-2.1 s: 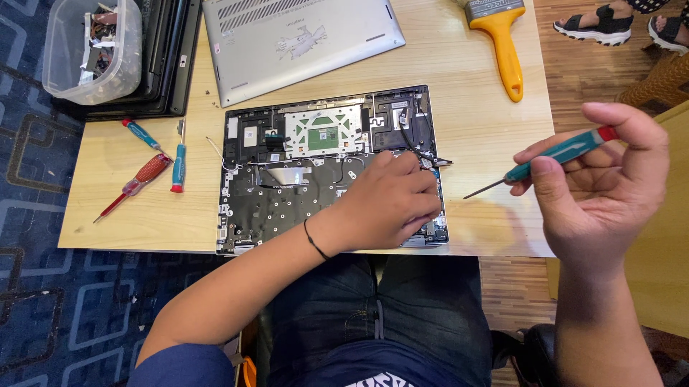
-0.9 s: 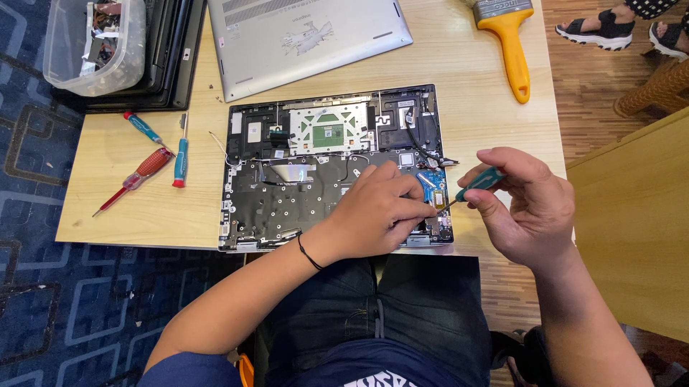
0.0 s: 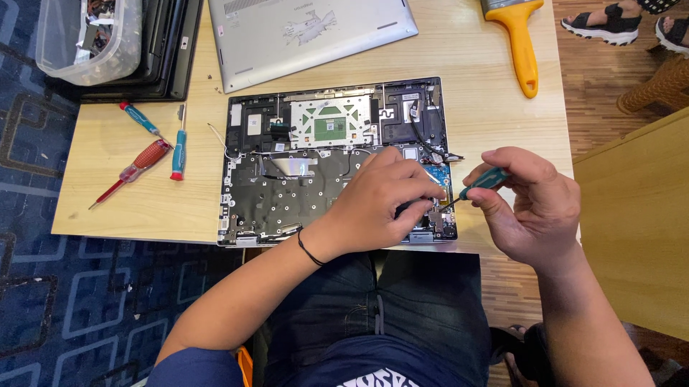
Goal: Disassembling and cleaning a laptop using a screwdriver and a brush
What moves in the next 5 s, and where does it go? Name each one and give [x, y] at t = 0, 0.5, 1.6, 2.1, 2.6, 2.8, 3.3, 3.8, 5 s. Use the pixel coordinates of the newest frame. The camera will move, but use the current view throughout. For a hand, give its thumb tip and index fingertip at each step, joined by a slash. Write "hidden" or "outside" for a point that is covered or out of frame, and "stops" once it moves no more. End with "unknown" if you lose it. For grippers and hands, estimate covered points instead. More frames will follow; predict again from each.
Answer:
teal screwdriver with red cap: [480, 185] [475, 191] [470, 194] [465, 197] [465, 194] [459, 194] [459, 194] [464, 193] [455, 202]
left hand: [430, 204]/[441, 199] [463, 214]/[450, 194] [467, 211]/[460, 195] [459, 208]/[454, 195] [462, 208]/[459, 182] [460, 209]/[453, 192] [457, 203]/[463, 179] [464, 225]/[464, 177] [467, 214]/[450, 194]
right hand: [471, 192]/[491, 157] [457, 202]/[478, 175] [466, 202]/[470, 176] [467, 204]/[456, 179] [458, 201]/[461, 178] [451, 205]/[454, 179] [464, 200]/[451, 180] [456, 199]/[459, 171] [464, 202]/[447, 194]

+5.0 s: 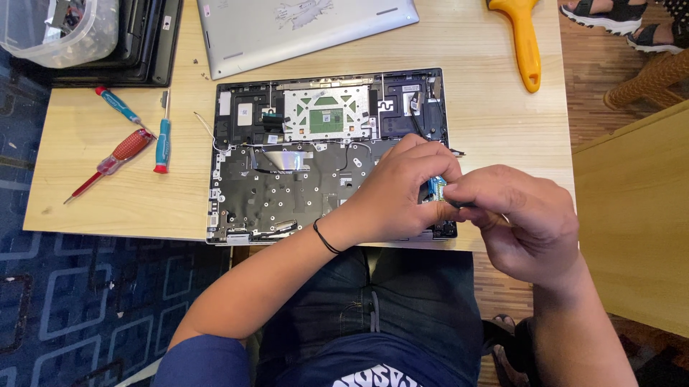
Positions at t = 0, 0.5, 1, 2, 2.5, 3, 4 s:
teal screwdriver with red cap: [463, 202] [453, 196] [438, 193] [514, 182] [492, 180] [477, 177] outside
silver laptop bottom cover: [305, 22] [305, 22] [305, 22] [305, 22] [305, 22] [305, 22] outside
left hand: [472, 214]/[454, 193] [466, 215]/[456, 193] [465, 213]/[453, 192] [347, 123]/[365, 124] [309, 93]/[319, 82] outside outside
right hand: [472, 202]/[454, 194] [473, 200]/[463, 190] [468, 185]/[463, 180] [524, 127]/[526, 105] [484, 143]/[482, 123] [472, 152]/[466, 128] [416, 25]/[426, 2]

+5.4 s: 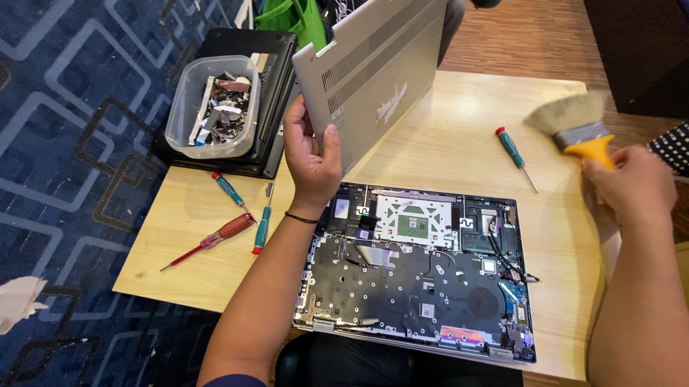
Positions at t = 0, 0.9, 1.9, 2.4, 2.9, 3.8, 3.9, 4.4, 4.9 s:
silver laptop bottom cover: [377, 77] [394, 79] [351, 59] [359, 68] [484, 112] [503, 116] [503, 110] [478, 97] [463, 99]
paintbrush with yellow handle: [589, 145] [537, 74] [513, 64] [458, 119] hidden hidden hidden [643, 25] [605, 54]
left hand: [331, 129]/[310, 97] [359, 141]/[349, 113] [316, 123]/[291, 92] [323, 125]/[294, 92] [418, 192]/[446, 183] [383, 163]/[392, 144] [383, 161]/[391, 133] [385, 162]/[389, 130] [383, 157]/[384, 130]
right hand: [585, 164]/[610, 167] [582, 142]/[584, 114] [535, 91]/[529, 86] [525, 108]/[514, 104] [524, 125]/[537, 116] [592, 98]/[597, 123] [645, 70]/[644, 68] [658, 74]/[659, 53] [585, 83]/[600, 49]

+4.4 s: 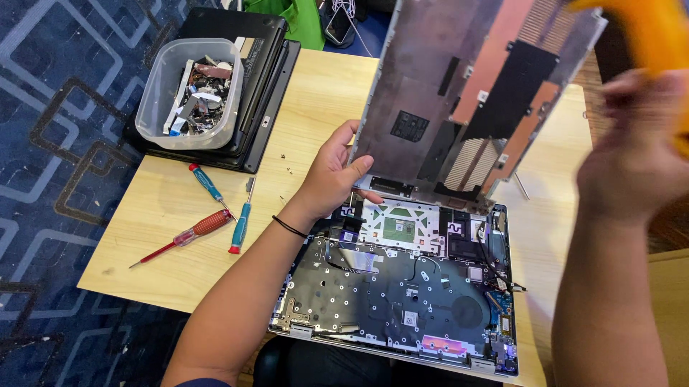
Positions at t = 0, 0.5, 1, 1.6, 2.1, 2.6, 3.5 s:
silver laptop bottom cover: [474, 97] [458, 98] [422, 81] [411, 77] [393, 78] [370, 69] [450, 291]
paintbrush with yellow handle: [651, 27] [612, 56] [437, 140] [469, 139] [582, 91] [540, 114] [541, 118]
left hand: [373, 160]/[379, 127] [371, 156]/[374, 127] [350, 140]/[342, 107] [342, 133]/[334, 108] [320, 122]/[314, 100] [286, 123]/[276, 92] [312, 330]/[325, 321]
right hand: [663, 82]/[667, 59] [589, 87]/[607, 51] [483, 175]/[476, 148] [528, 139]/[517, 130] [655, 105]/[631, 99] [567, 139]/[565, 131] [575, 153]/[572, 144]

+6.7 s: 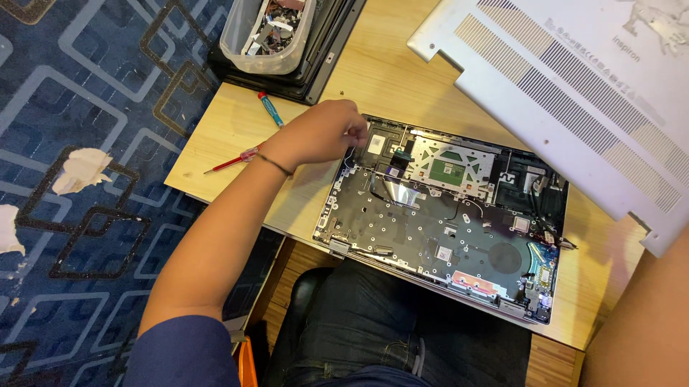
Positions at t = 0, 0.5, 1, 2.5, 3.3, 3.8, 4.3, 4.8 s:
silver laptop bottom cover: hidden hidden [546, 110] [447, 212] stops
left hand: [358, 143]/[356, 147] [359, 137]/[366, 124] [358, 147]/[357, 144] [346, 183]/[344, 162] [361, 178]/[353, 146] [354, 176]/[357, 153] [358, 179]/[362, 156] [357, 180]/[363, 157]

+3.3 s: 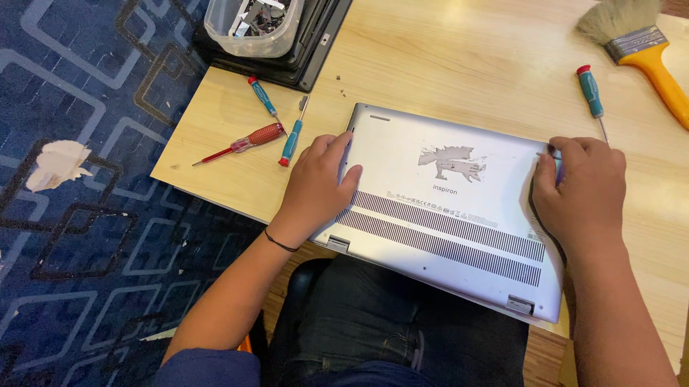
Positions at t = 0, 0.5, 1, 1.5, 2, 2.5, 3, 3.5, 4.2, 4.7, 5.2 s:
silver laptop bottom cover: [444, 206] [443, 207] [440, 202] [443, 202] [449, 199] [454, 205] [520, 205] [513, 123] [482, 93] [449, 85] [444, 82]
left hand: [358, 170]/[349, 135] [349, 167]/[353, 143] [354, 171]/[359, 146] [353, 172]/[360, 147] [445, 286]/[473, 255] [561, 312]/[569, 317] [684, 319]/outside outside [667, 127]/[647, 108] [555, 91]/[572, 99] [343, 125]/[357, 104]
right hand: [546, 159]/[550, 144] [553, 161]/[554, 145] [547, 166]/[546, 145] [628, 193]/[611, 179] [575, 245]/[573, 234] [579, 244]/[579, 236] [590, 251]/[584, 247] [582, 247]/[576, 248] [575, 249]/[568, 244] [574, 245]/[570, 244] [565, 245]/[564, 246]

